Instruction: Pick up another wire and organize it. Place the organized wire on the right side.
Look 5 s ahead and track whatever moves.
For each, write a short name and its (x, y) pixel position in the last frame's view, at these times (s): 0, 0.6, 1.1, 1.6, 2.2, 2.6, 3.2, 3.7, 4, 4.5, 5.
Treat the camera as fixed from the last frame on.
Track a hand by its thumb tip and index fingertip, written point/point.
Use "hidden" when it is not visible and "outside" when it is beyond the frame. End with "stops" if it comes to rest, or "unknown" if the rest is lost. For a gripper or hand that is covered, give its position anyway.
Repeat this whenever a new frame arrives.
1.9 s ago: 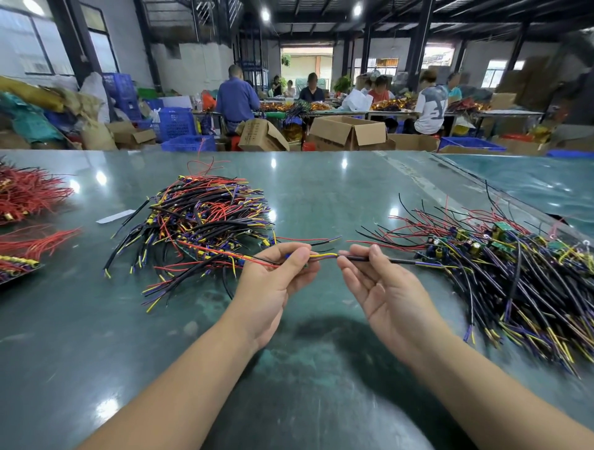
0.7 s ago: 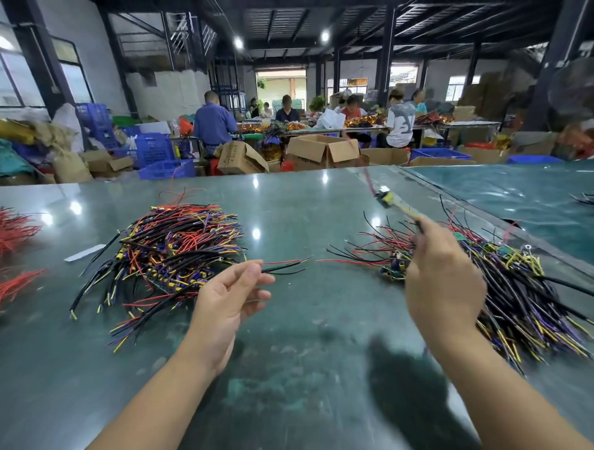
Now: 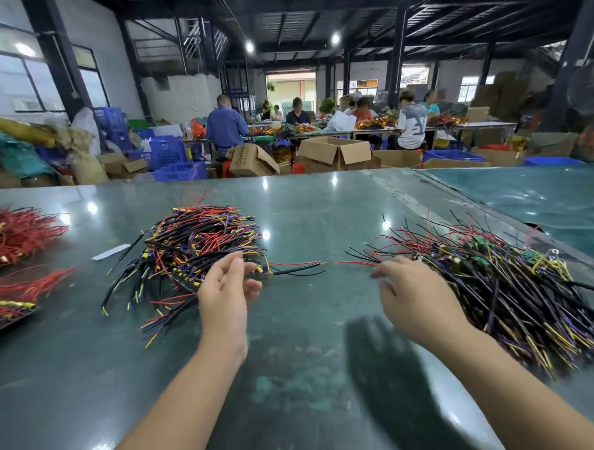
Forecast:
wire assembly with small circuit board: (266, 270) (264, 270) (294, 293) (308, 290) (324, 304) (314, 305) (313, 292) (319, 301) (314, 303) (307, 311) (304, 323)
left hand: (236, 261)/(245, 253) (191, 269)/(192, 251) (289, 285)/(299, 274) (310, 292)/(313, 270) (325, 301)/(321, 305) (303, 290)/(310, 291) (303, 283)/(306, 288) (324, 293)/(306, 297) (303, 289)/(314, 285) (264, 262)/(278, 272) (233, 262)/(249, 273)
right hand: (384, 278)/(369, 268) (305, 274)/(293, 271) (363, 285)/(336, 279) (363, 274)/(370, 282) (338, 282)/(326, 275) (329, 289)/(335, 321) (317, 297)/(307, 296) (319, 294)/(319, 312) (317, 299)/(316, 321) (310, 306)/(314, 331) (302, 318)/(310, 340)

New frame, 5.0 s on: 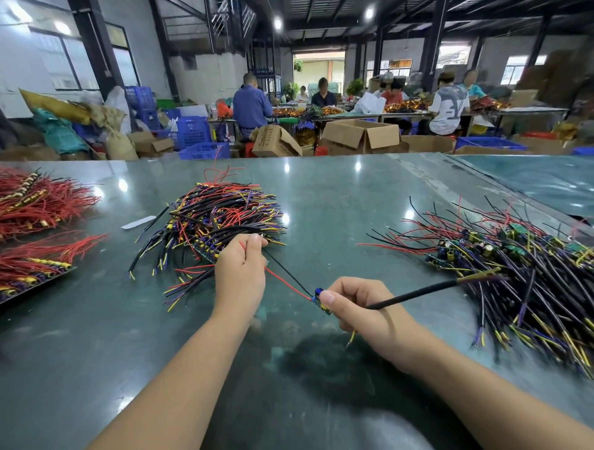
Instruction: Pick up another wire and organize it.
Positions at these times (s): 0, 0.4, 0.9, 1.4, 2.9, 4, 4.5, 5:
wire assembly with small circuit board: (322, 299) (333, 285) (326, 287) (319, 294) (320, 277) (285, 259) (284, 260) (281, 246)
left hand: (252, 235)/(267, 247) (267, 217)/(275, 223) (327, 258)/(337, 262) (267, 238)/(287, 241) (320, 260)/(334, 262) (299, 263)/(301, 255) (293, 261)/(298, 256) (287, 250)/(288, 238)
right hand: (320, 294)/(326, 317) (334, 281)/(336, 304) (329, 284)/(326, 304) (320, 291)/(326, 311) (348, 271)/(353, 267) (388, 242)/(374, 247) (402, 231)/(382, 239) (408, 226)/(394, 232)

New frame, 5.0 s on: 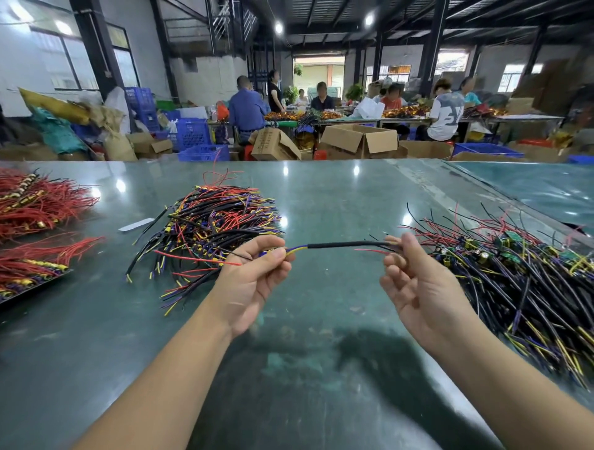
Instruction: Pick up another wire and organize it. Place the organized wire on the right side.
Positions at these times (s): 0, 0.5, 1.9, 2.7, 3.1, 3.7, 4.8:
wire assembly with small circuit board: (278, 252) (311, 272) hidden hidden hidden hidden hidden
wire assembly with small circuit board: hidden hidden (256, 276) (350, 273) (342, 294) (342, 295) (351, 295)
wire assembly with small circuit board: hidden hidden hidden (340, 268) (329, 295) (327, 295) hidden
wire assembly with small circuit board: hidden hidden hidden (333, 265) (320, 297) (320, 295) hidden
left hand: (285, 256)/(286, 244) (294, 247)/(328, 261) (224, 262)/(233, 263) (323, 273)/(325, 270) (331, 289)/(331, 283) (333, 293)/(338, 289) (320, 288)/(322, 244)
right hand: (405, 234)/(391, 239) (346, 298)/(334, 277) (374, 294)/(365, 281) (348, 281)/(345, 272) (340, 284)/(335, 289) (347, 295)/(336, 293) (355, 285)/(350, 283)

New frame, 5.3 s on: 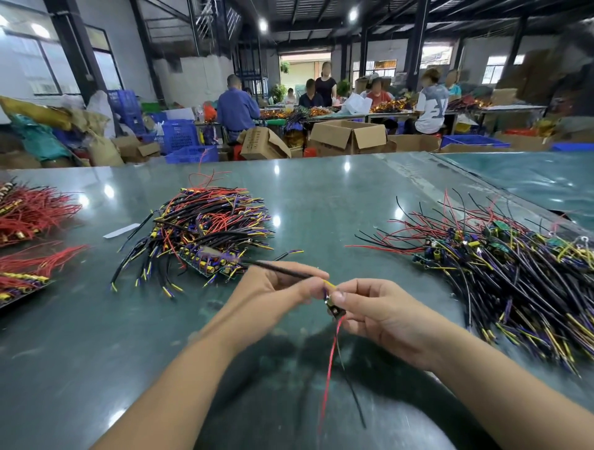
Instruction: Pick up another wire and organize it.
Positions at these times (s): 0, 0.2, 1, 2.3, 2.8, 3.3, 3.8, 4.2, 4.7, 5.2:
wire assembly with small circuit board: (334, 304) (323, 306) (340, 309) (343, 307) (356, 314) (351, 310) (329, 284) (328, 276) (328, 284) (333, 292)
left hand: (322, 281)/(329, 280) (306, 277)/(311, 282) (317, 297)/(323, 298) (319, 286)/(331, 289) (322, 290)/(330, 298) (325, 285)/(329, 300) (315, 267)/(310, 296) (309, 260)/(320, 275) (319, 275)/(326, 270) (325, 280)/(333, 278)
right hand: (333, 299)/(323, 299) (314, 319)/(321, 306) (331, 293)/(330, 294) (331, 290)/(329, 302) (333, 295)/(332, 311) (331, 293)/(337, 309) (327, 299)/(330, 294) (338, 290)/(332, 290) (334, 293)/(329, 305) (340, 294)/(351, 305)

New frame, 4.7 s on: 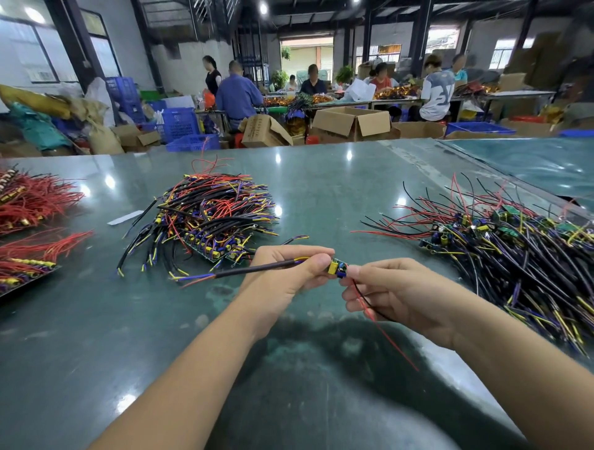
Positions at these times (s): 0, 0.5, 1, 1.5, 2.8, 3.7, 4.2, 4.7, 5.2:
wire assembly with small circuit board: (335, 268) (341, 276) (328, 258) (326, 266) (312, 261) (307, 248) (297, 241) (356, 261) (495, 172)
left hand: (327, 258)/(335, 254) (333, 263)/(341, 261) (318, 249)/(325, 244) (318, 254)/(328, 252) (301, 250)/(309, 247) (295, 242)/(302, 239) (284, 234)/(292, 226) (371, 290)/(368, 221) (332, 285)/(327, 209)
right hand: (342, 276)/(337, 288) (348, 278)/(359, 288) (357, 258)/(356, 267) (359, 275)/(360, 279) (361, 256)/(374, 266) (391, 232)/(393, 244) (361, 242)/(355, 253) (358, 240)/(341, 239) (476, 177)/(488, 162)

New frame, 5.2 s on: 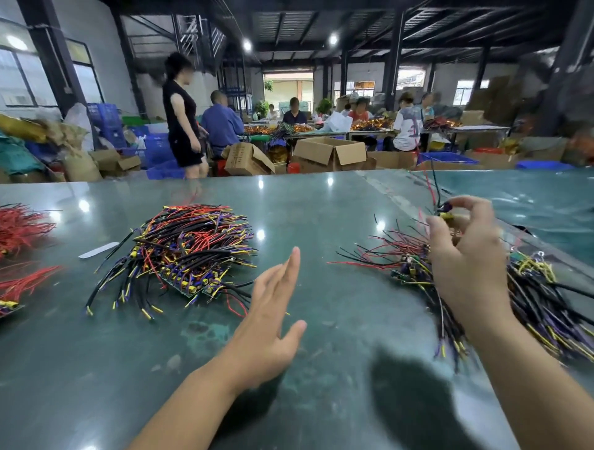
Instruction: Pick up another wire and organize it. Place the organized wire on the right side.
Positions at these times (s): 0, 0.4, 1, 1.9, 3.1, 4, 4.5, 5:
wire assembly with small circuit board: (446, 213) (503, 241) hidden hidden hidden hidden hidden hidden
wire assembly with small circuit board: (226, 289) (226, 289) (224, 290) (297, 305) (321, 314) (353, 277) (326, 315) (303, 315)
wire assembly with small circuit board: (221, 289) (221, 289) (219, 286) (289, 306) (310, 311) (180, 285) (180, 301) (180, 301)
left hand: (306, 321)/(299, 248) (301, 317)/(300, 257) (225, 298)/(217, 267) (298, 317)/(301, 297) (312, 308)/(322, 302) (213, 281)/(187, 254) (317, 311)/(326, 295) (300, 295)/(296, 293)
right hand: (431, 218)/(440, 205) (503, 251)/(515, 217) (330, 295)/(322, 289) (327, 301)/(312, 298) (323, 307)/(314, 308) (352, 267)/(355, 266) (317, 306)/(317, 307) (294, 327)/(295, 310)

